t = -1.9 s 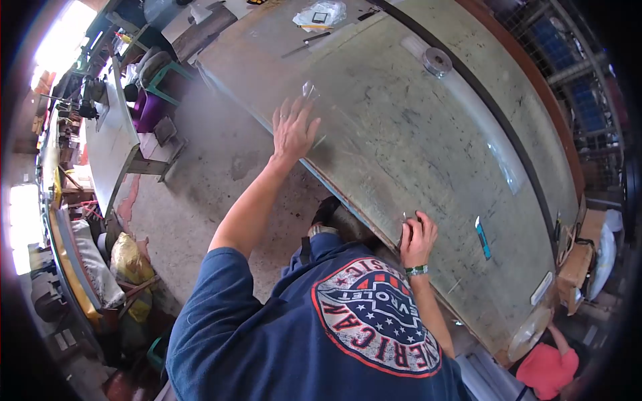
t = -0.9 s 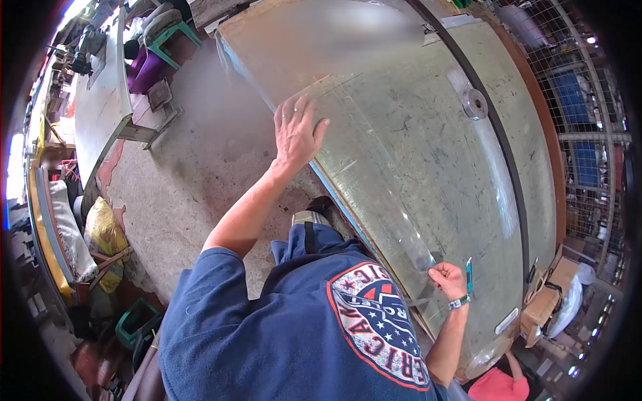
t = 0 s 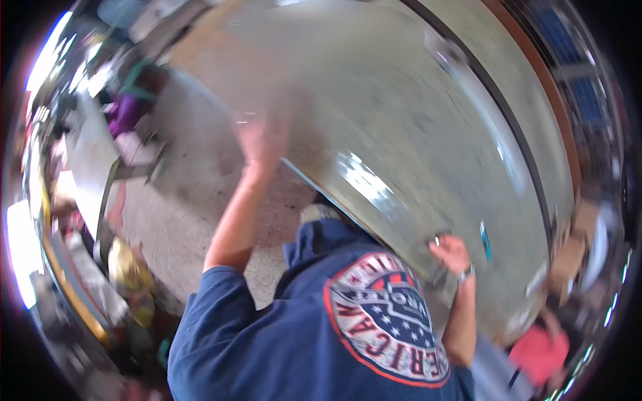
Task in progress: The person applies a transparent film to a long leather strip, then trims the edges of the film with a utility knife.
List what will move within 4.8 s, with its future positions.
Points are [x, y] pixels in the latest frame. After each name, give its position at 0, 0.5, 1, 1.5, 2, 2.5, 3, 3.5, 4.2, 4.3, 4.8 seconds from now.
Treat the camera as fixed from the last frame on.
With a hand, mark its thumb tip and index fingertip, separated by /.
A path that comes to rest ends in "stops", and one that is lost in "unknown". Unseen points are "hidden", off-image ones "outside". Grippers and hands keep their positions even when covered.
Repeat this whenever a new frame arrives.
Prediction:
blue utility knife: [485, 242] [485, 242] [485, 242] [485, 242] [485, 242] [485, 242] [485, 242] [485, 242] [499, 273] [497, 272] [447, 309]
transparent film strip: [353, 172] [398, 211] [406, 220] [403, 221] [403, 216] [418, 236] [418, 239] [423, 240] [415, 238] stops
left hand: [281, 113]/[266, 96] [291, 115]/[272, 96] [290, 113]/[271, 94] [289, 113]/[272, 95] [285, 108]/[267, 90] [444, 264]/[457, 271] [436, 260]/[449, 269] [437, 262]/[450, 269] [435, 258]/[447, 266] stops
right hand: [429, 245]/[433, 250] [457, 276]/[459, 282] [459, 285]/[460, 290] [463, 282]/[466, 288] [463, 281]/[469, 287] [463, 281]/[472, 286] [463, 282]/[470, 285] [488, 262]/[495, 260] [508, 272]/[505, 272] [503, 264]/[496, 266] [450, 302]/[449, 294]

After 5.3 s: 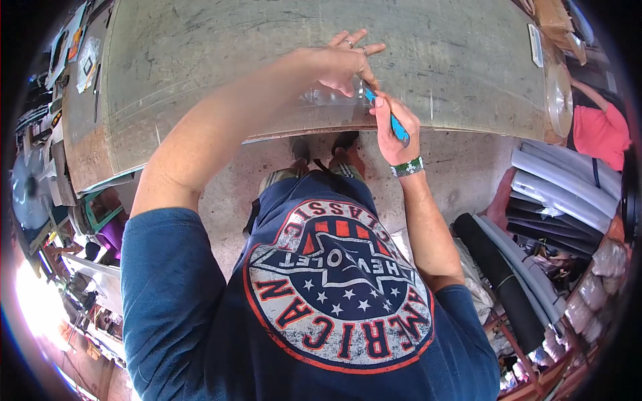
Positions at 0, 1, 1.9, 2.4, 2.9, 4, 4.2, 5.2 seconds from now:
blue utility knife: [386, 115] [411, 156] [385, 64] [386, 60] [387, 54] stops
transparent film strip: [306, 98] [302, 98] [232, 106] [221, 143] [316, 84] outside outside outside
left hand: [343, 93]/[377, 87] [340, 93]/[375, 87] [307, 44]/[290, 40] [302, 39]/[288, 42] outside/[320, 6] outside outside [143, 1]/[132, 10]
right hand: [381, 100]/[378, 94] [400, 142]/[400, 132] [374, 100]/[393, 42] [394, 79]/[404, 49] outside outside outside outside

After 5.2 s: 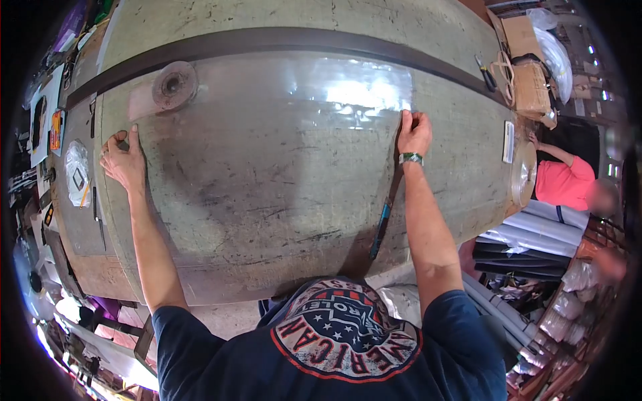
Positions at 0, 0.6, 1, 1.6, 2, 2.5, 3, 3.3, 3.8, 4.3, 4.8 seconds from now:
blue utility knife: [381, 229] [381, 229] [392, 214] [420, 185] stops
transparent film strip: [276, 112] [305, 90] stops
transparent film strip: hidden hidden [403, 267] [401, 286] [353, 311] [277, 302] [282, 285] [285, 285] [356, 280] [309, 289] [227, 295]
left hand: [134, 128]/[122, 134] [336, 263]/[338, 259] [394, 273]/[400, 264] [386, 289]/[378, 284] [297, 323]/[285, 316] [206, 311]/[199, 306] [202, 296]/[191, 297] [204, 298]/[189, 299] [207, 300]/[198, 304] [197, 295]/[185, 290] [141, 289]/[135, 290]
right hand: [406, 109]/[412, 116] [415, 242]/[415, 233] [406, 222]/[404, 214] [408, 293]/[402, 288] [411, 299]/[407, 292] [364, 278]/[365, 275] [351, 274]/[351, 266] [351, 281]/[353, 274] [440, 257]/[441, 252] [407, 265]/[408, 261] [366, 269]/[369, 269]

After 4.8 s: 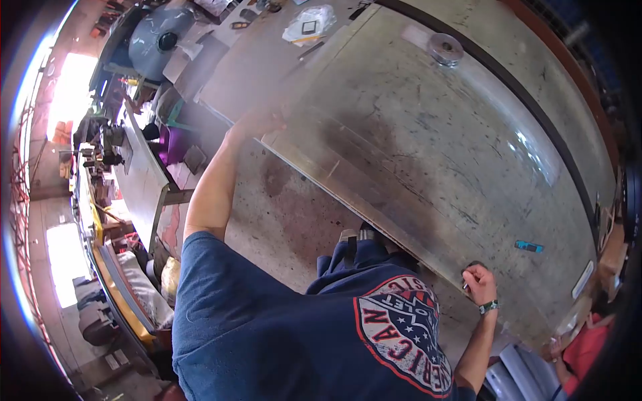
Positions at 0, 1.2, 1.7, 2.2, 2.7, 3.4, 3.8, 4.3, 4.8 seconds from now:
transparent film strip: [363, 195] [371, 204] [392, 218] [398, 217] [401, 218] [417, 232] [438, 253] [438, 257] [440, 258]
left hand: [283, 128]/[276, 124] [274, 123]/[270, 119] [270, 119]/[266, 115] [267, 116]/[265, 114] [270, 116]/[267, 115] [462, 269]/[479, 274] [460, 265]/[472, 274] stops
right hand: [466, 273]/[465, 277] [468, 277]/[470, 281] [473, 285]/[477, 289] [475, 284]/[481, 288] [476, 284]/[485, 290] [475, 285]/[486, 284] [477, 286]/[488, 282] [530, 266]/[536, 257] [533, 266]/[538, 262]

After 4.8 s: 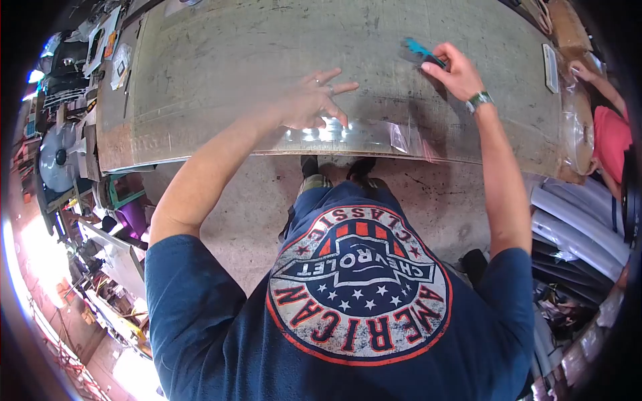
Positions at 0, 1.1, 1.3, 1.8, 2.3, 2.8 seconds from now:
blue utility knife: [426, 55] [350, 155] [350, 155] [346, 148] [403, 167] [369, 109]
transparent film strip: [281, 135] [279, 135] [280, 134] [284, 133] [289, 126] [222, 138]
right hand: [427, 63]/[435, 56] [336, 138]/[337, 132] [335, 136]/[336, 133] [330, 131]/[332, 129] [373, 154]/[386, 156] [369, 119]/[372, 106]

